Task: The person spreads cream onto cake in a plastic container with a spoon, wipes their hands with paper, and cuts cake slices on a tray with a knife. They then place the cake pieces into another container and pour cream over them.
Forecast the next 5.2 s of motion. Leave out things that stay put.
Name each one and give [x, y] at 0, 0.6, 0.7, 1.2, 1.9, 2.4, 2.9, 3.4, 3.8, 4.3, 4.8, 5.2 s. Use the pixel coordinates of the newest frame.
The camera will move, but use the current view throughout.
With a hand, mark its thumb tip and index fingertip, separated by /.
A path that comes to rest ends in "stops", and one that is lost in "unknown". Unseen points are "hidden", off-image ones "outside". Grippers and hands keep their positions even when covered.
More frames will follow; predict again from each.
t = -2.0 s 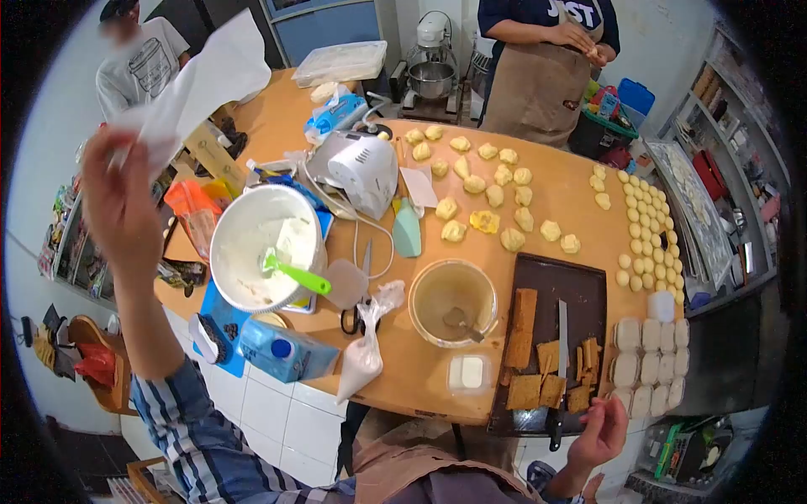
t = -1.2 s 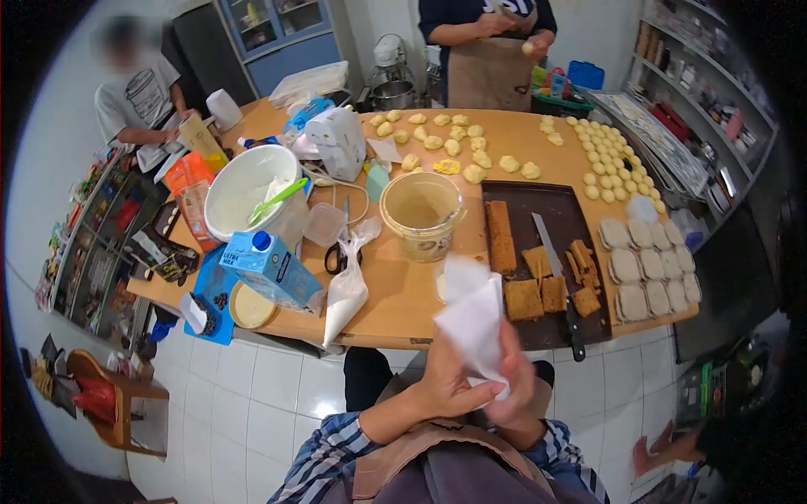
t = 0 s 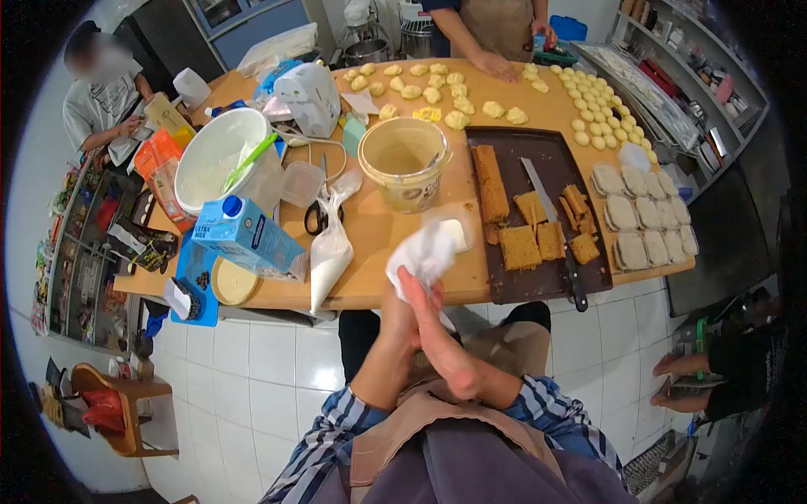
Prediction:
white paper tissue: [422, 256] [437, 271] [438, 272] [416, 291] [397, 326] [389, 312] [387, 316] [407, 296] [386, 319] [400, 305] [386, 336] [374, 314]
left hand: [401, 263]/[420, 259] [414, 280]/[428, 268] [410, 279]/[435, 278] [411, 290]/[430, 285] [380, 289]/[411, 304] [389, 295]/[412, 307] [356, 303]/[397, 288] [390, 405]/[432, 303] [362, 347]/[347, 252] [358, 353]/[355, 275] [336, 342]/[288, 264] [360, 315]/[339, 277]
right hand: [478, 390]/[412, 278] [419, 387]/[411, 261] [401, 403]/[398, 285] [551, 390]/[469, 261] [406, 416]/[405, 296] [381, 383]/[403, 291] [376, 383]/[364, 316] [436, 278]/[399, 275] [390, 350]/[371, 313] [385, 350]/[373, 296] [389, 367]/[358, 322] [397, 363]/[357, 307]

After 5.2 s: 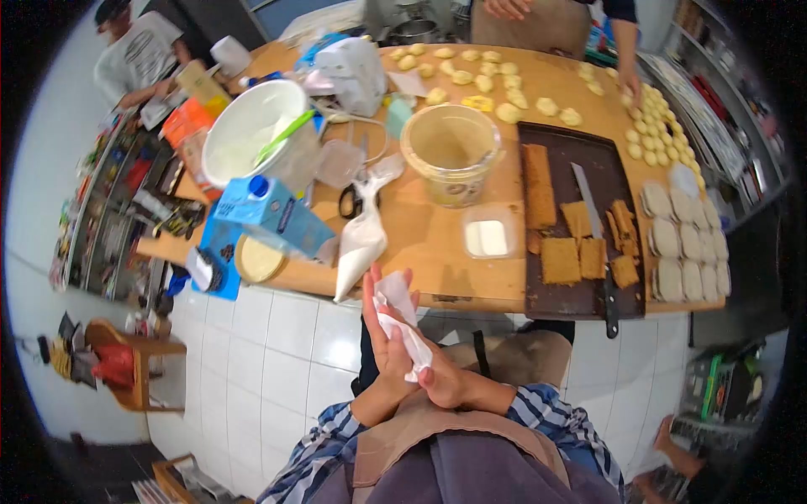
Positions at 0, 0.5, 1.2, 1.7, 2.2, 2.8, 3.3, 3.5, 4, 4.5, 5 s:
white paper tissue: [402, 323] [416, 305] [388, 200] hidden hidden [317, 211] stops
clear plastic container: [338, 164] [338, 164] [338, 164] [338, 163] [338, 144] [447, 376] [458, 389] [455, 388] [447, 392] [446, 397] [354, 350]
left hand: [386, 321]/[369, 273] [413, 340]/[391, 284] [294, 322]/[310, 296] [297, 337]/[302, 321] [311, 341]/[315, 327] [455, 418]/[447, 360] [459, 428]/[465, 376] [454, 426]/[458, 373] [442, 430]/[446, 379] [439, 432]/[445, 379] [305, 360]/[335, 319]
right hand: [419, 380]/[385, 308] [409, 381]/[392, 294] [389, 202]/[381, 186] [337, 180]/[335, 161] [326, 167]/[335, 111] [449, 395]/[449, 338] [465, 409]/[461, 353] [463, 409]/[457, 356] [453, 415]/[447, 359] [459, 422]/[443, 361] [431, 383]/[415, 342]

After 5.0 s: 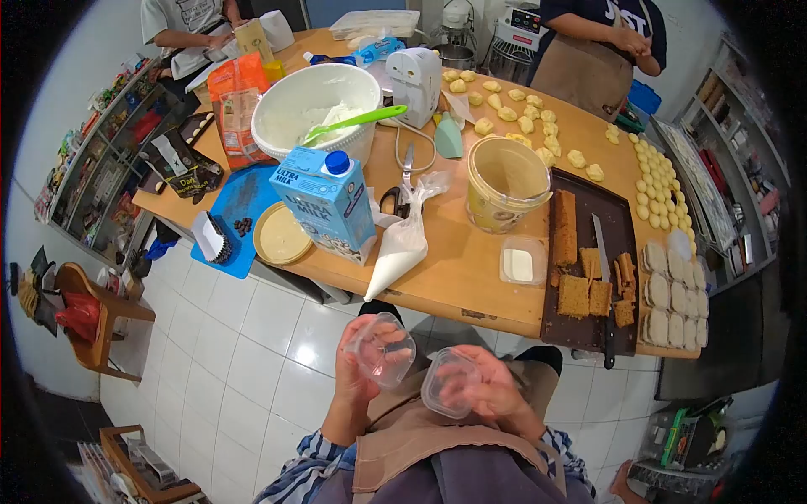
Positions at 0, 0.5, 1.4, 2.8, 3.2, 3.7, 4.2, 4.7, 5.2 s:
clear plastic container: [382, 352] [368, 351] [467, 184] [468, 178] [475, 183] [480, 190] [461, 190] [441, 201] [460, 201]
clear plastic container: [453, 383] [403, 202] hidden hidden hidden hidden hidden hidden hidden
metal spoon: [530, 195] [530, 195] [523, 192] [525, 187] [521, 200] [521, 205] [523, 185] [538, 174] [547, 166]
left hand: [345, 355]/[373, 317] [322, 352]/[358, 317] [420, 158]/[465, 166] [418, 146]/[475, 156] [425, 149]/[476, 156] [436, 157]/[481, 162] [413, 163]/[464, 163] [392, 180]/[438, 186] [414, 180]/[453, 189]
right hand: [466, 390]/[449, 351] [408, 206]/[415, 179] [545, 191]/[542, 186] [547, 202]/[548, 197] [544, 201]/[542, 200] [546, 200]/[531, 200] [572, 197]/[561, 191] [589, 188]/[578, 178] [600, 177]/[591, 170]

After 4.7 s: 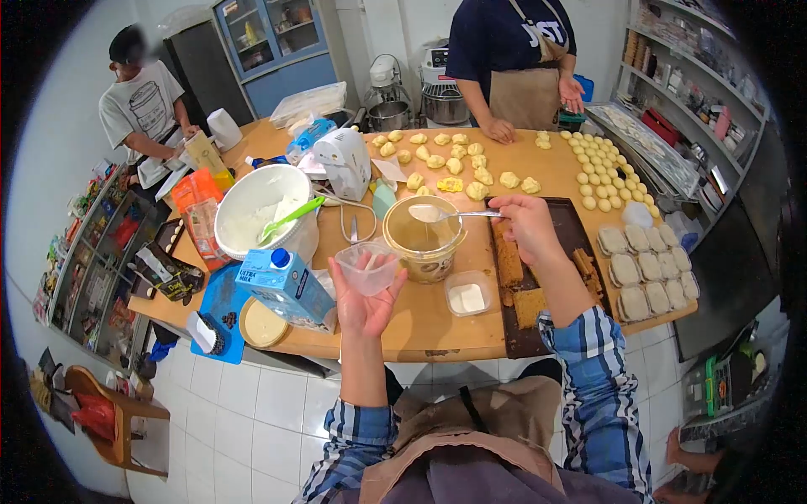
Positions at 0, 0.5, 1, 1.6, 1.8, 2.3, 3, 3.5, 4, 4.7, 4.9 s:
clear plastic container: [367, 267] [385, 262] [389, 264] [392, 263] [391, 264] [390, 267] [390, 273] [396, 279] [400, 284] [404, 296] [403, 299]
metal spoon: [454, 214] [455, 205] [452, 209] [426, 235] [412, 249] [397, 253] [397, 278] [400, 291] [402, 291] [404, 302] [403, 304]
left hand: [326, 260]/[369, 253] [345, 255]/[384, 251] [352, 256]/[389, 252] [353, 260]/[391, 250] [352, 261]/[388, 248] [350, 264]/[386, 255] [348, 279]/[388, 253] [352, 284]/[394, 258] [357, 286]/[399, 261] [364, 295]/[401, 268] [365, 296]/[399, 269]
right hand: [501, 209]/[490, 204] [504, 197]/[494, 194] [503, 198]/[492, 196] [477, 215]/[462, 213] [459, 241]/[440, 231] [449, 288]/[427, 263] [441, 313]/[426, 288] [444, 332]/[423, 308] [443, 333]/[429, 312] [448, 346]/[436, 326] [453, 350]/[434, 330]

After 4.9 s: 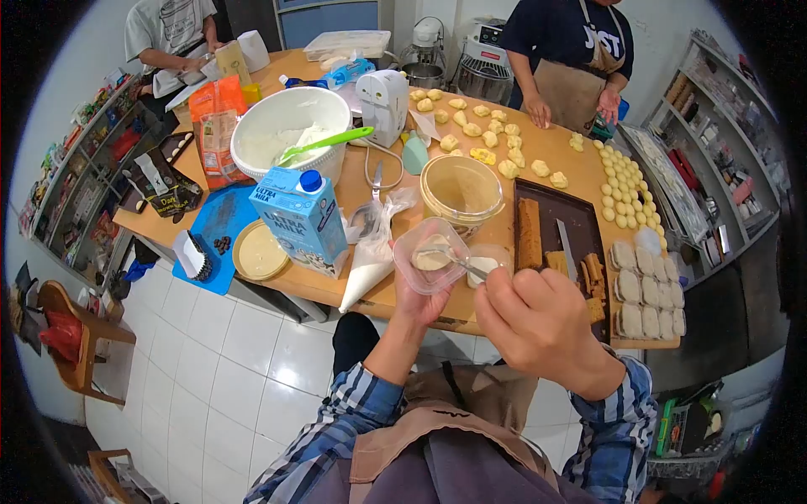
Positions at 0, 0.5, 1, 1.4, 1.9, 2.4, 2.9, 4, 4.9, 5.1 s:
clear plastic container: [431, 256] [439, 259] [442, 264] [440, 266] [437, 270] [433, 274] [433, 277] [431, 275] [427, 262] [429, 280]
metal spoon: [459, 260] [464, 265] [468, 266] [469, 268] [475, 276] [475, 284] [472, 289] [473, 287] [494, 187] [461, 192]
left hand: [390, 244]/[434, 224] [416, 247]/[449, 235] [418, 249]/[454, 238] [388, 244]/[444, 232] [373, 238]/[435, 228] [362, 236]/[437, 231] [365, 230]/[441, 240] [366, 226]/[441, 239] [386, 241]/[437, 240] [397, 257]/[440, 257]
right hand: [500, 319]/[489, 294] [505, 326]/[493, 300] [510, 325]/[500, 298] [515, 330]/[508, 304] [527, 336]/[518, 312] [528, 341]/[521, 321] [532, 345]/[524, 328] [531, 344]/[526, 326] [532, 224]/[535, 220] [490, 199]/[491, 194]

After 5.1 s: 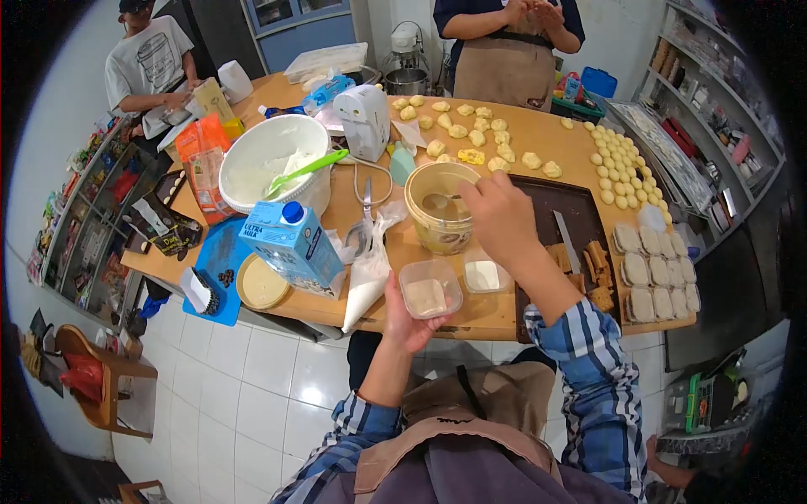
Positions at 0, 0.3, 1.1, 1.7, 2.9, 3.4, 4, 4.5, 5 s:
clear plastic container: [430, 290] [428, 302] [424, 330] [421, 291] stops
metal spoon: [445, 200] [464, 216] stops
long knife with black handle: [576, 271] [576, 271] [576, 271] [576, 271] [576, 271] [576, 271] [579, 276] [600, 273] [614, 269]
left hand: [390, 273]/[433, 267] [387, 281]/[433, 278] [379, 306]/[429, 302] [384, 344]/[401, 344] [500, 368]/[499, 353] [486, 367]/[483, 347] [542, 328]/[539, 304] [571, 309]/[569, 286] [569, 308]/[569, 286]
right hand: [473, 204]/[473, 199] [481, 199]/[482, 188] [431, 354]/[413, 274] [437, 333]/[435, 295] [594, 337]/[602, 332] [595, 331]/[604, 323] [589, 322]/[600, 312] [605, 326]/[620, 314] [618, 327]/[632, 317]

